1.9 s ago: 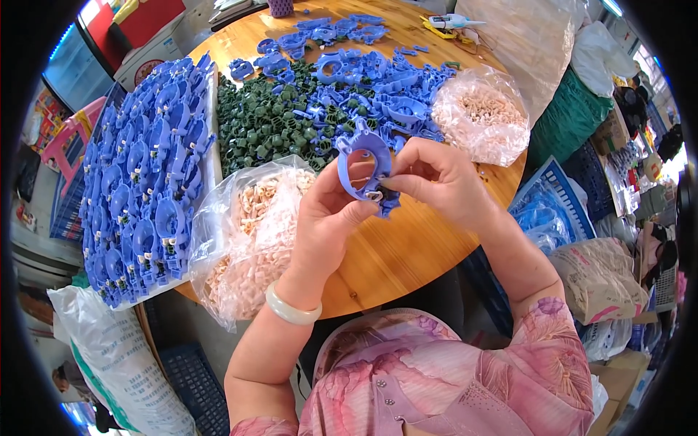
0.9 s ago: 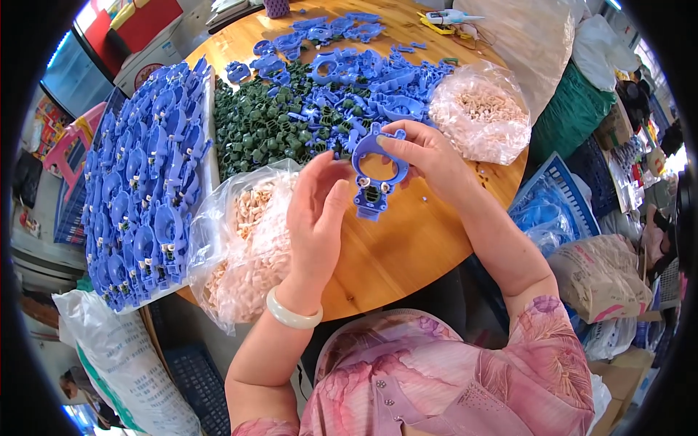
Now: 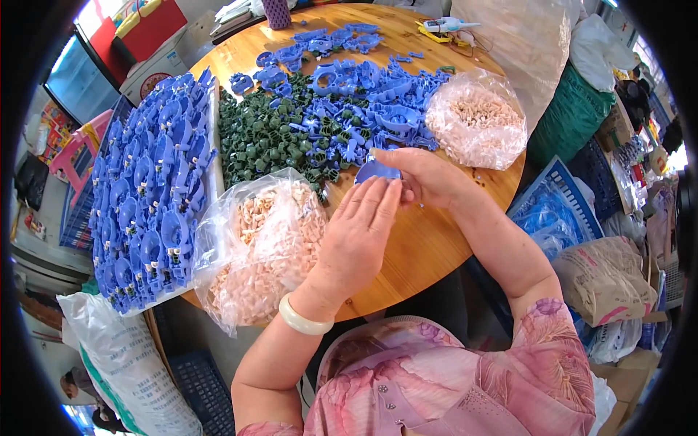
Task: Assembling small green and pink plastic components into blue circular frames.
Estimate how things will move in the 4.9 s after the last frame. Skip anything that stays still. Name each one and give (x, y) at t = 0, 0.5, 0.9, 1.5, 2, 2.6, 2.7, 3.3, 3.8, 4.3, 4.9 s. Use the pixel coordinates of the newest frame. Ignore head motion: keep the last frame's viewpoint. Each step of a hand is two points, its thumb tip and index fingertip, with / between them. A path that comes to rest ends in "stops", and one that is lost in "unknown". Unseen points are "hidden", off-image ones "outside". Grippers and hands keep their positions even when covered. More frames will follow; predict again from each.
blue circular frame: (377, 172) (352, 178) (349, 181) (314, 165) (325, 167) (324, 168) (323, 167) (326, 169) (332, 172) (344, 176) (345, 188)
small blue arm piece: hidden hidden hidden hidden (367, 161) (375, 177) (374, 182) (383, 207) (384, 205) (358, 153) (332, 172)
left hand: (382, 220)/(392, 182) (320, 179)/(334, 158) (320, 179)/(334, 162) (282, 174)/(291, 156) (291, 174)/(304, 156) (289, 174)/(302, 157) (287, 174)/(303, 157) (292, 175)/(306, 158) (297, 176)/(312, 157) (311, 178)/(325, 160) (316, 179)/(333, 165)
right hand: (379, 149)/(382, 178) (368, 167)/(378, 164) (368, 171)/(375, 169) (354, 159)/(353, 150) (374, 161)/(371, 153) (378, 173)/(379, 171) (384, 181)/(386, 182) (392, 210)/(385, 197) (390, 210)/(388, 204) (365, 161)/(348, 150) (350, 175)/(329, 166)

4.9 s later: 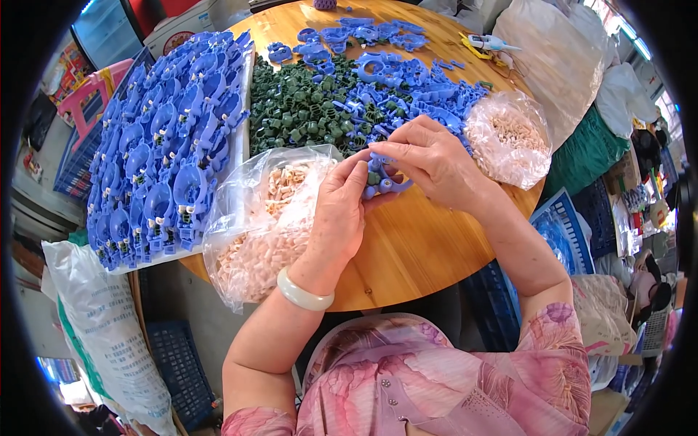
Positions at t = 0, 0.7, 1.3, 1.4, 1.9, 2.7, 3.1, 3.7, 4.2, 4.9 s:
small blue arm piece: (380, 156) (391, 156) (382, 169) (384, 170) (380, 153) stops
small blue arm piece: (431, 192) (431, 192) (431, 192) (431, 192) (431, 192) (428, 204) (427, 196) (424, 206) (399, 181) (395, 183)
right hand: (396, 163)/(379, 150) (404, 165)/(387, 149) (402, 167)/(386, 165) (403, 166)/(388, 160) (438, 177)/(436, 170) (431, 201)/(423, 192) (433, 206)/(423, 189) (425, 211)/(415, 199) (402, 187)/(398, 179) (406, 189)/(402, 179)

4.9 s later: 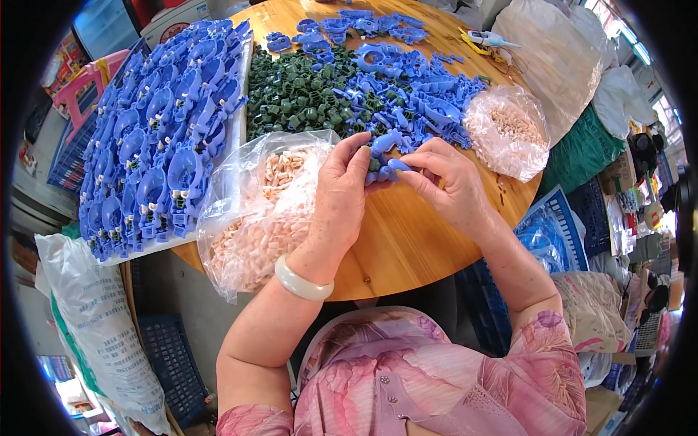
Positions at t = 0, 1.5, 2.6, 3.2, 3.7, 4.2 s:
blue circular frame: (387, 155) (391, 160) (392, 162) (393, 164) (395, 172) (395, 175)
small blue arm piece: (385, 142) (389, 145) (393, 146) (394, 147) (397, 157) (397, 159)
small blue arm piece: (399, 166) (400, 171) (402, 169) (398, 174) (389, 184) (386, 186)
left hand: (363, 146)/(372, 135) (368, 150)/(370, 141) (371, 149)/(373, 141) (373, 150)/(371, 142) (377, 157)/(376, 148) (378, 155)/(376, 147)
right hand: (406, 176)/(403, 167) (405, 178)/(398, 163) (409, 177)/(406, 160) (409, 177)/(399, 163) (409, 187)/(397, 178) (410, 190)/(397, 180)

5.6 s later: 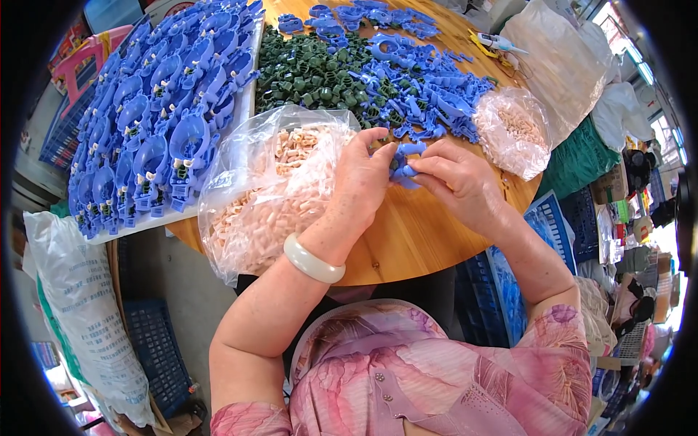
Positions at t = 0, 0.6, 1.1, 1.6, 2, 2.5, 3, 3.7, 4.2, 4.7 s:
blue circular frame: (407, 163) (404, 165) (412, 151) (425, 143) (424, 152) (193, 16) (148, 15) (145, 30) hidden hidden
small blue arm piece: (410, 148) (408, 151) (410, 140) (426, 138) hidden hidden hidden hidden hidden hidden
small blue arm piece: (409, 171) (408, 173) (413, 167) (427, 159) hidden hidden hidden hidden hidden hidden
left hand: (391, 143)/(388, 134) (389, 144)/(386, 134) (387, 136)/(389, 124) (403, 141)/(401, 121) (401, 169)/(397, 141) (169, 43)/(163, 23) (134, 22)/(132, 17) (137, 32)/(125, 27) (262, 20)/(262, 5) (437, 107)/(435, 100)
right hand: (423, 177)/(416, 168) (420, 182)/(417, 172) (452, 145)/(456, 122) (442, 152)/(449, 124) (445, 158)/(453, 124) (441, 159)/(435, 136) (439, 162)/(432, 154) (436, 160)/(432, 153) (422, 172)/(418, 159) (419, 169)/(416, 164)

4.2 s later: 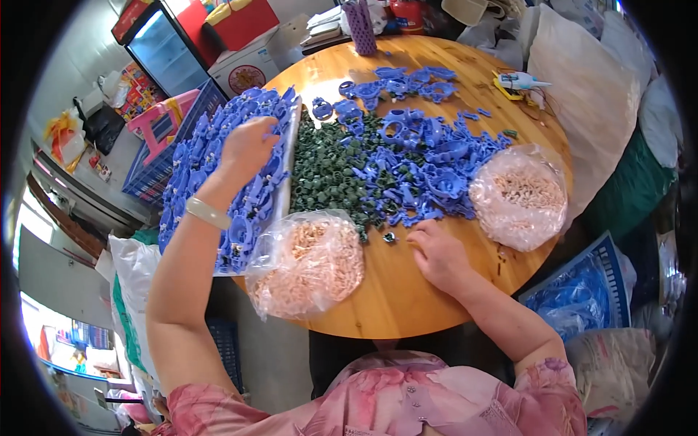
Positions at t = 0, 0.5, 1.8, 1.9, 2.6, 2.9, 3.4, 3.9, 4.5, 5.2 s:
blue circular frame: (447, 182) hidden (352, 229) (350, 228) (366, 227) (366, 211) (374, 215) (368, 217) (368, 216) (409, 266)
left hand: (276, 139)/(273, 124) (436, 184)/(435, 178) (346, 233)/(356, 219) (345, 232)/(355, 219) (360, 234)/(371, 218) (361, 220)/(371, 203) (366, 229)/(378, 207) (365, 235)/(374, 205) (363, 232)/(375, 206) (400, 242)/(407, 233)
right hand: (418, 250)/(413, 239) (415, 247)/(414, 242) (395, 239)/(395, 231) (394, 237)/(395, 230) (407, 242)/(405, 239) (406, 239)/(403, 233) (389, 242)/(391, 237) (390, 251)/(386, 245) (392, 248)/(388, 240) (324, 230)/(322, 230)

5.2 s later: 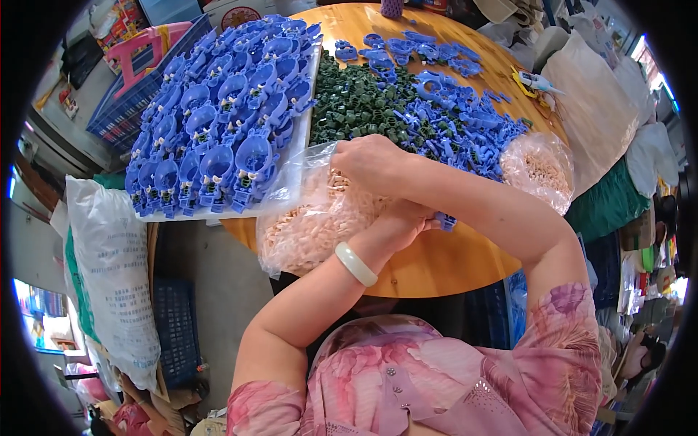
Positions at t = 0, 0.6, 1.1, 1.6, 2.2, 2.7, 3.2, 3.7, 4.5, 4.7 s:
blue circular frame: (444, 220) (437, 212) hidden hidden (422, 193) (436, 174) (441, 183) (439, 190) stops
small pink peg: hidden hidden hidden hidden hidden (464, 182) (449, 205) stops
left hand: (437, 194)/(443, 186) (441, 189)/(447, 193) (401, 181)/(414, 178) (414, 188)/(421, 178) (423, 194)/(425, 169) (440, 201)/(434, 159) (454, 216)/(446, 162) (454, 224)/(445, 160) stops
right hand: (350, 171)/(345, 171) (357, 176)/(353, 174) (334, 184)/(334, 185) (337, 167)/(332, 164) (459, 187)/(459, 178) (474, 186)/(469, 177) (460, 211)/(460, 206) stops

